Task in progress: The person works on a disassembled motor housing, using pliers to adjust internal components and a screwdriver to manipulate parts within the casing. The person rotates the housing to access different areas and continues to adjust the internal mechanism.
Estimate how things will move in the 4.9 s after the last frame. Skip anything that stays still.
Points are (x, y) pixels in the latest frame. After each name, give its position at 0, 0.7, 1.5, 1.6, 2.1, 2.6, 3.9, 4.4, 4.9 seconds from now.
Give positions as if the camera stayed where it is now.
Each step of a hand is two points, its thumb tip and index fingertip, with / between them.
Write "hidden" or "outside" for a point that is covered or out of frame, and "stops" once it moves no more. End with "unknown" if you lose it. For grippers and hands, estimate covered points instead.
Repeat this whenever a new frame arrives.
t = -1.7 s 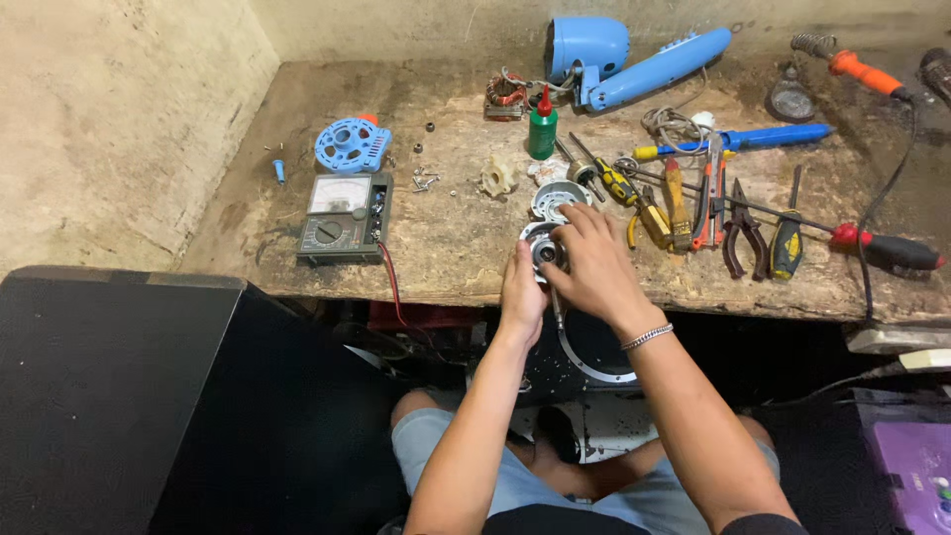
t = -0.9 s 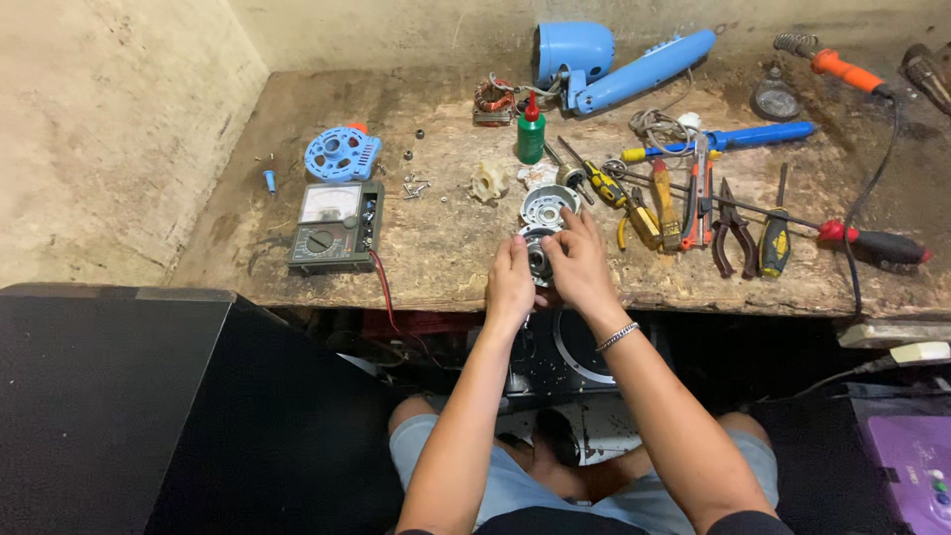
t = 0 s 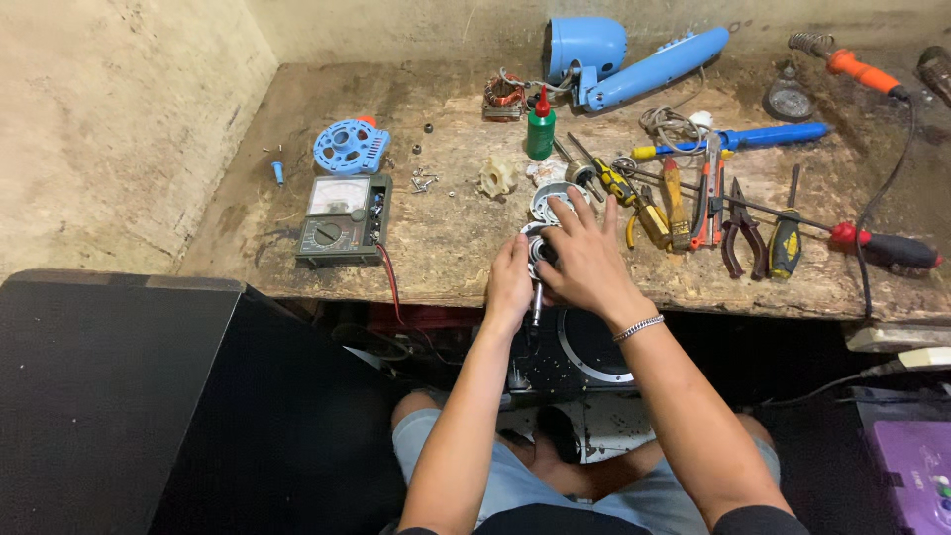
round metal motor housing with protruding shaft: (538, 250) (503, 257) stops
small metal retainer ring cap: (544, 253) (609, 218) (585, 228) (584, 227) (578, 229) (546, 231) (520, 223) stops
dark-handled long-nose pliers: (740, 221) (740, 221) (743, 213) (744, 215) (731, 234) (729, 245) (572, 265) stops
left hand: (520, 230)/(530, 241) (538, 212)/(538, 207) (562, 232)/(580, 214) (563, 231)/(579, 215) (581, 230)/(584, 217) (537, 223)/(559, 217) (527, 215)/(530, 207) stops
right hand: (541, 266)/(544, 237) (629, 215)/(613, 204) (745, 235)/(763, 239) (732, 240)/(758, 237) (737, 237)/(769, 237) (726, 267)/(763, 256) (592, 267)/(586, 289) (587, 270)/(584, 296) (585, 275)/(579, 299)

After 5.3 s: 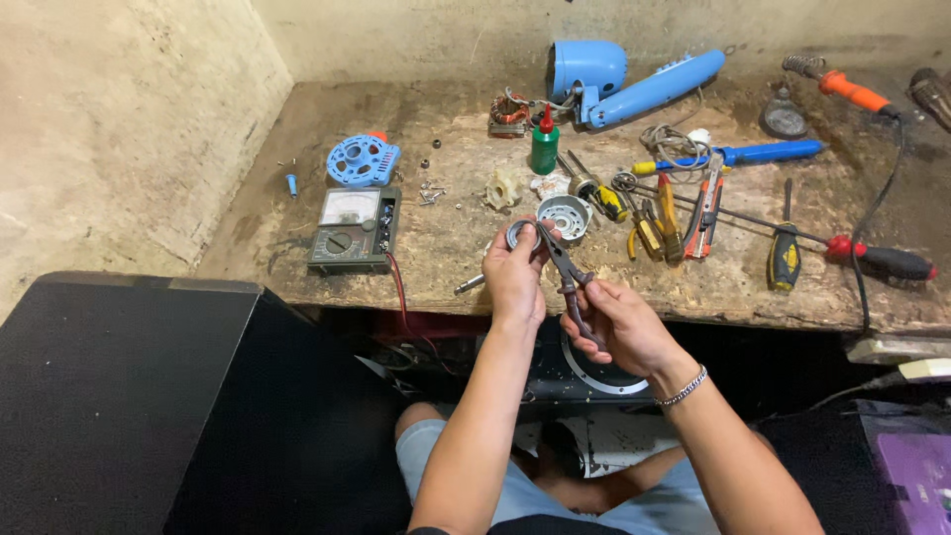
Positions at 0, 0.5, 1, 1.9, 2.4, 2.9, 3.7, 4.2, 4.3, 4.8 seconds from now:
left hand: (531, 227)/(531, 219) (534, 228)/(534, 217) (537, 231)/(533, 218) (524, 226)/(499, 228) (532, 228)/(511, 221) (529, 227)/(507, 223) (534, 233)/(530, 219) (529, 233)/(528, 224) stops

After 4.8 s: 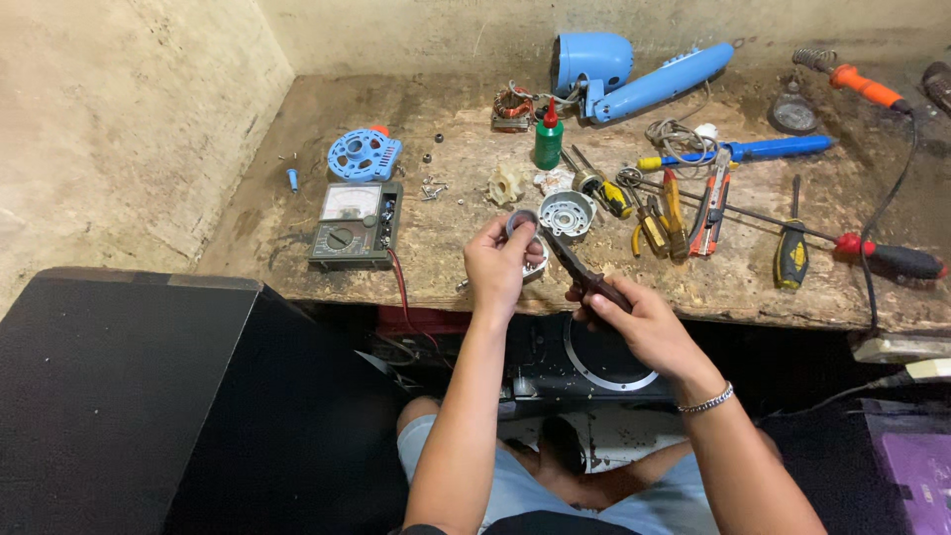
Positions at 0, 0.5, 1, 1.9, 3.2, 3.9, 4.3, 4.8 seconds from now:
small metal retainer ring cap: (522, 224) (525, 223) (528, 229) (528, 229) (533, 222) (522, 226) (565, 242) (600, 246)
dark-handled long-nose pliers: (576, 270) (578, 272) (578, 277) (574, 267) (577, 261) (747, 216) stops
left hand: (529, 227)/(530, 223) (529, 230)/(529, 221) (529, 240)/(531, 227) (534, 227)/(532, 214) (524, 217)/(526, 200) (533, 230)/(525, 212) (543, 226)/(535, 228) (516, 244)/(502, 249)
right hand: (586, 296)/(579, 299) (594, 302)/(594, 297) (589, 305)/(593, 302) (599, 291)/(584, 305) (597, 285)/(583, 293) (686, 222)/(702, 197) (547, 261)/(563, 217) (589, 256)/(602, 231)

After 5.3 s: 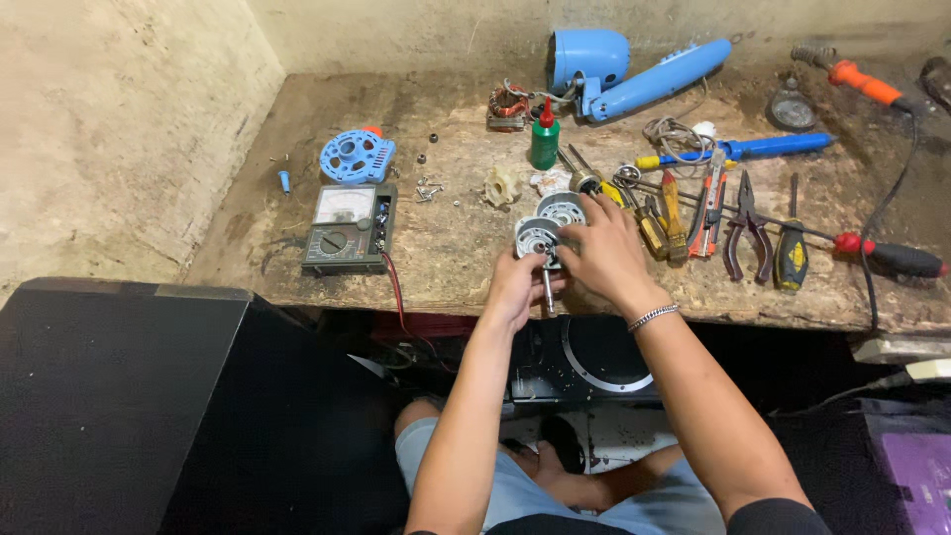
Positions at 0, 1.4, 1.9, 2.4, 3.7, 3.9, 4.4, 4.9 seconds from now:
small metal retainer ring cap: hidden hidden hidden (604, 250) (573, 242) (558, 248) (561, 243) (614, 267)
left hand: (549, 251)/(539, 245) (535, 240)/(546, 247) (537, 245)/(544, 250) (539, 247)/(544, 252) (523, 234)/(549, 250) stops
right hand: (558, 250)/(561, 236) (551, 259)/(550, 254) (551, 256)/(550, 254) (603, 266)/(598, 240) (577, 255)/(574, 228) (558, 264)/(561, 238) (566, 259)/(566, 234) (632, 247)/(624, 232)

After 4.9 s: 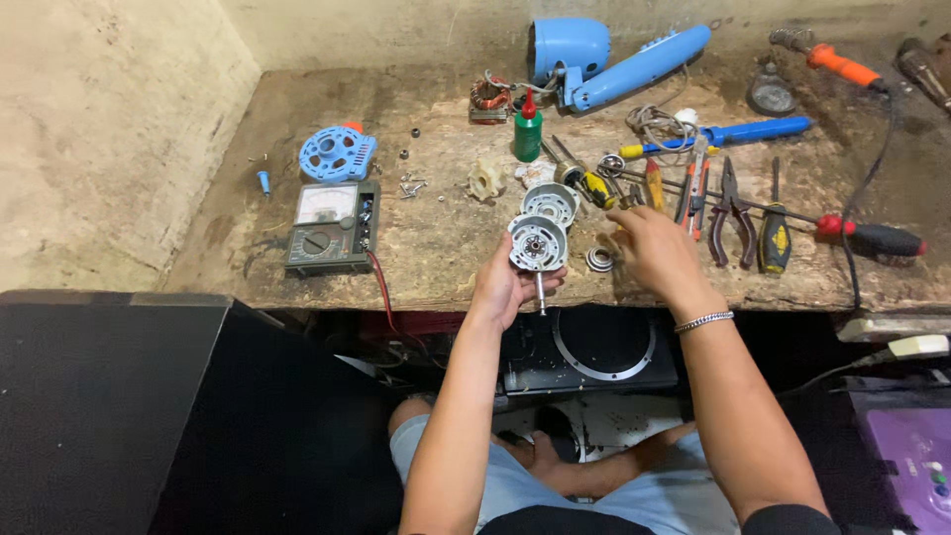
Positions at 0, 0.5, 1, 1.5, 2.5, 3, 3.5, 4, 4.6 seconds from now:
small metal retainer ring cap: (599, 259) (555, 227) (536, 241) (533, 243) (531, 247) stops
left hand: (505, 229)/(536, 246) (505, 228)/(533, 242) (504, 231)/(529, 242) (505, 230)/(528, 235) (527, 246)/(521, 236) (527, 251)/(520, 244) (522, 248)/(516, 243) (517, 249)/(514, 249) (525, 250)/(516, 247)
right hand: (616, 237)/(607, 222) (553, 249)/(553, 219) (533, 256)/(541, 233) (535, 260)/(538, 236) (534, 257)/(539, 234) (538, 263)/(537, 238) (532, 260)/(531, 232) (526, 264)/(522, 238) (529, 260)/(532, 226)

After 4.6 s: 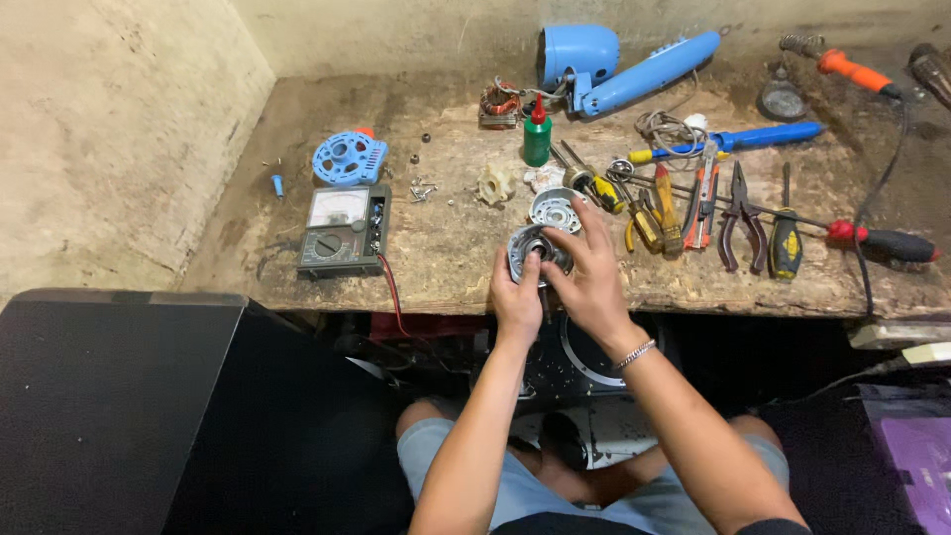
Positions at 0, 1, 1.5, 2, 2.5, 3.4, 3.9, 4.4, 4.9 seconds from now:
left hand: (534, 253)/(526, 250) (522, 254)/(512, 243) (519, 251)/(516, 241) stops
right hand: (538, 263)/(542, 229) (533, 259)/(544, 233) (527, 266)/(538, 246) (531, 266)/(537, 237) (544, 244)/(548, 238) (548, 243)/(555, 244) (543, 258)/(547, 254) (541, 261)/(544, 251) (537, 260)/(536, 249)

